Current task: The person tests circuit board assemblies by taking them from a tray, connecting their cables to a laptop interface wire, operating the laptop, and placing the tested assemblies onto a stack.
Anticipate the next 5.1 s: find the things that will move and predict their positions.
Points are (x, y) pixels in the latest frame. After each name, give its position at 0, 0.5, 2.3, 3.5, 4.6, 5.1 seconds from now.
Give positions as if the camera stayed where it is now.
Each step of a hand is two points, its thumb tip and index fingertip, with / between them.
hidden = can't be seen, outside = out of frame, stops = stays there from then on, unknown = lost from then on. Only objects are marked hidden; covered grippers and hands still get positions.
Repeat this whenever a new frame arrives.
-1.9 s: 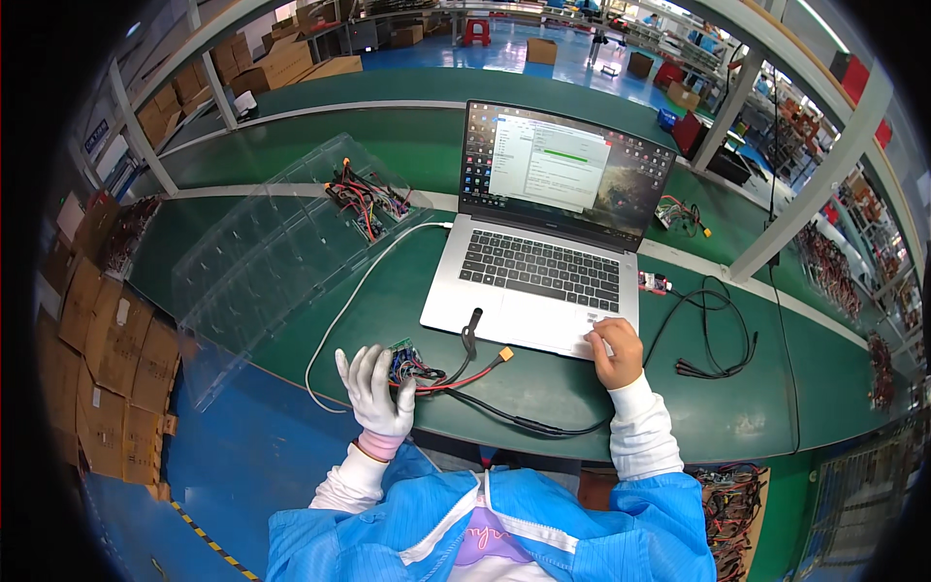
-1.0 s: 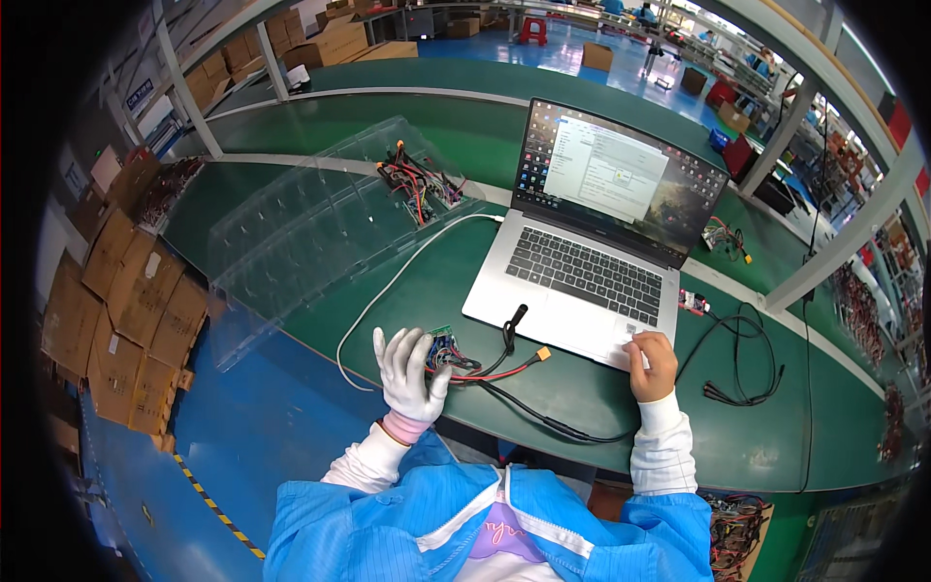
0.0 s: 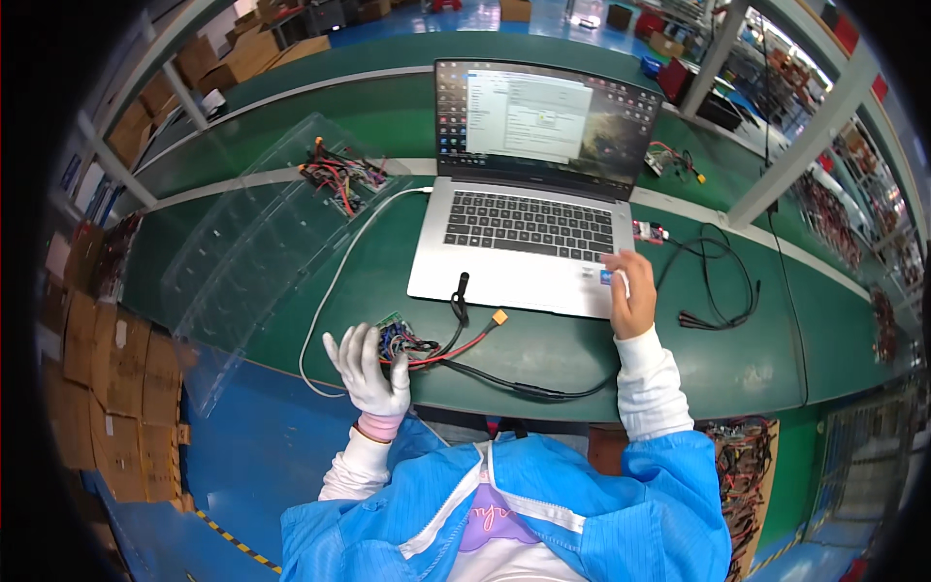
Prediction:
right hand: (618, 275)/(613, 267) (629, 259)/(619, 244) (580, 301)/(558, 282) (630, 298)/(617, 295) (627, 299)/(612, 295) (623, 301)/(609, 297)

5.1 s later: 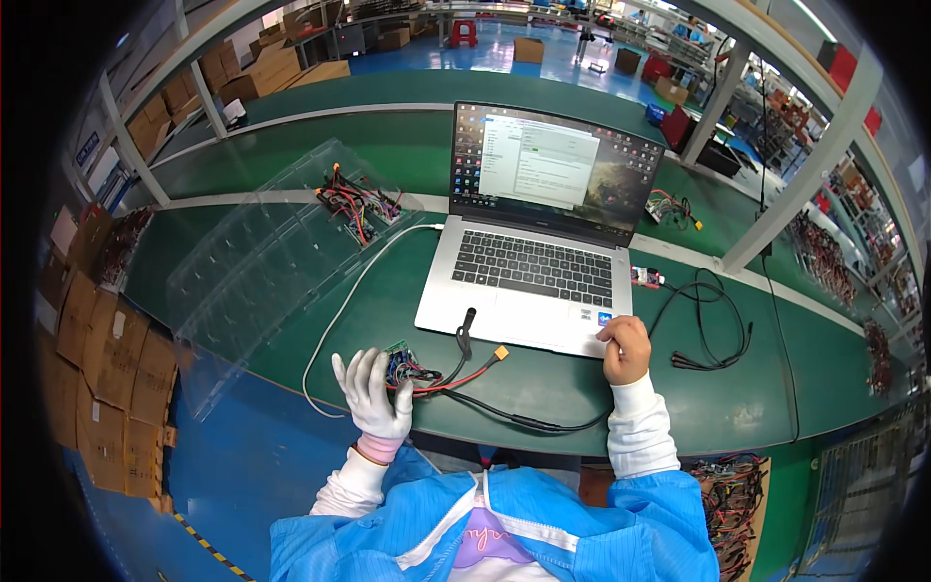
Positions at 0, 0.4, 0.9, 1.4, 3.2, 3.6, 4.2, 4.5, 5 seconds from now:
right hand: (618, 340)/(606, 337) (617, 341)/(606, 338) (614, 342)/(603, 338) (618, 342)/(607, 339) (618, 341)/(607, 338) (618, 342)/(607, 338) (620, 337)/(608, 332) (632, 337)/(623, 324) (628, 338)/(621, 328)

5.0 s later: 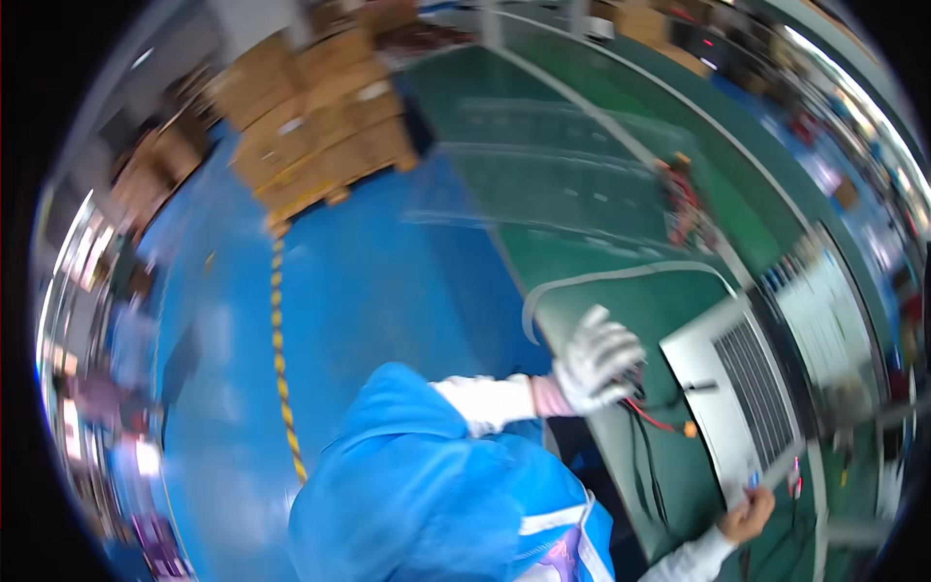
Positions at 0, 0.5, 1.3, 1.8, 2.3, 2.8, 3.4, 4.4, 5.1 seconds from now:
black interface cable: (780, 513) (780, 513) (780, 513) (780, 513) (780, 513) (780, 513) (780, 513) (762, 537) (755, 545)
right hand: (746, 507)/(750, 497) (742, 507)/(742, 495) (741, 503)/(741, 493) (741, 501)/(740, 492) (740, 503)/(739, 493) (749, 500)/(754, 487) (763, 475)/(777, 455) (639, 494)/(647, 499) (644, 525)/(678, 512)

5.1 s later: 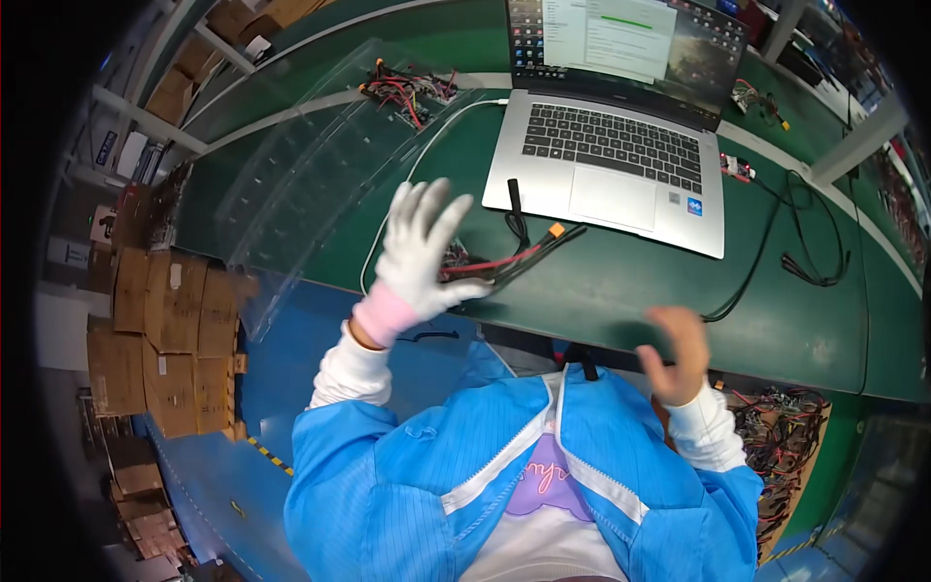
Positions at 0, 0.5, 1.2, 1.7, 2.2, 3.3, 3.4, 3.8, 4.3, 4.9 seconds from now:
circuit board with red and black wires: (458, 262) (505, 275) (758, 511) (682, 553) hidden hidden hidden hidden hidden hidden
circuit board with red and black wires: (396, 93) (396, 93) (396, 93) (396, 93) (396, 93) (387, 85) (393, 79) (339, 99) (496, 253) (491, 249)
left hand: (494, 287)/(471, 202) (477, 289)/(491, 252) (618, 376)/(654, 315) (620, 382)/(659, 341) (632, 364)/(667, 319) (415, 83)/(396, 86) (399, 66)/(394, 79) (311, 96)/(324, 79) (468, 253)/(476, 235) (577, 252)/(598, 224)
right hand: (637, 346)/(648, 309) (490, 283)/(475, 272) (769, 495)/(766, 485) (697, 552)/(696, 547) (728, 535)/(734, 522) (743, 360)/(750, 334) (746, 359)/(752, 333) (640, 305)/(629, 256) (632, 220)/(603, 202) (619, 233)/(607, 220)

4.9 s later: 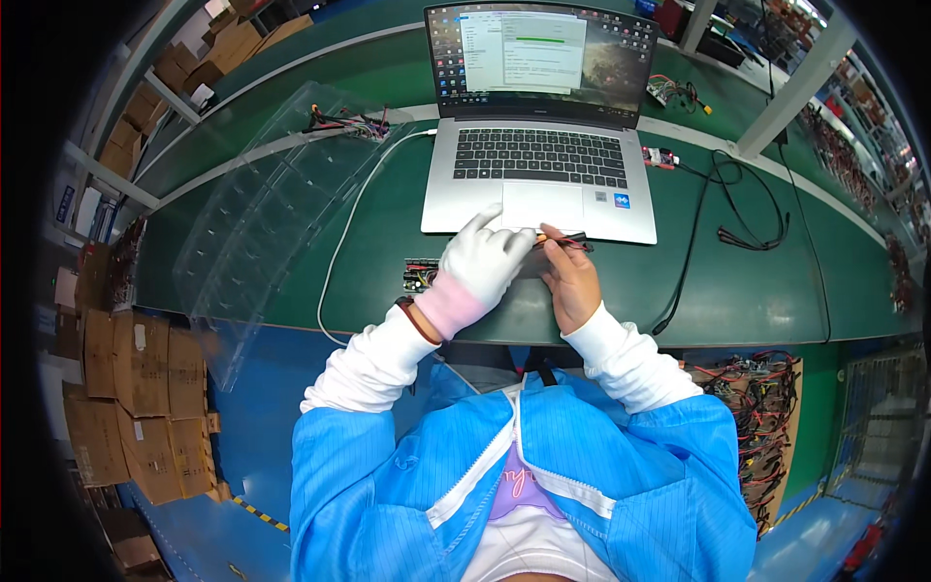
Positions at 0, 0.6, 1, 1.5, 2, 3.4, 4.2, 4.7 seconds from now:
circuit board with red and black wires: (433, 272) (495, 264) (479, 265) (435, 269) stops
black interface cable: (695, 223) (695, 223) (699, 244) (669, 210) (670, 220) stops
left hand: (515, 263)/(530, 233) (507, 262)/(531, 234) (532, 255)/(548, 239) (547, 280)/(549, 266) (547, 301)/(551, 277) (549, 308)/(552, 283) (552, 314)/(556, 289) (554, 315)/(558, 290)
right hand: (552, 239)/(540, 230) (657, 282)/(647, 253) (690, 336)/(673, 321) (602, 283)/(587, 266) (592, 301)/(582, 299) (594, 304)/(585, 313) (589, 311)/(587, 325) (587, 312)/(583, 319)

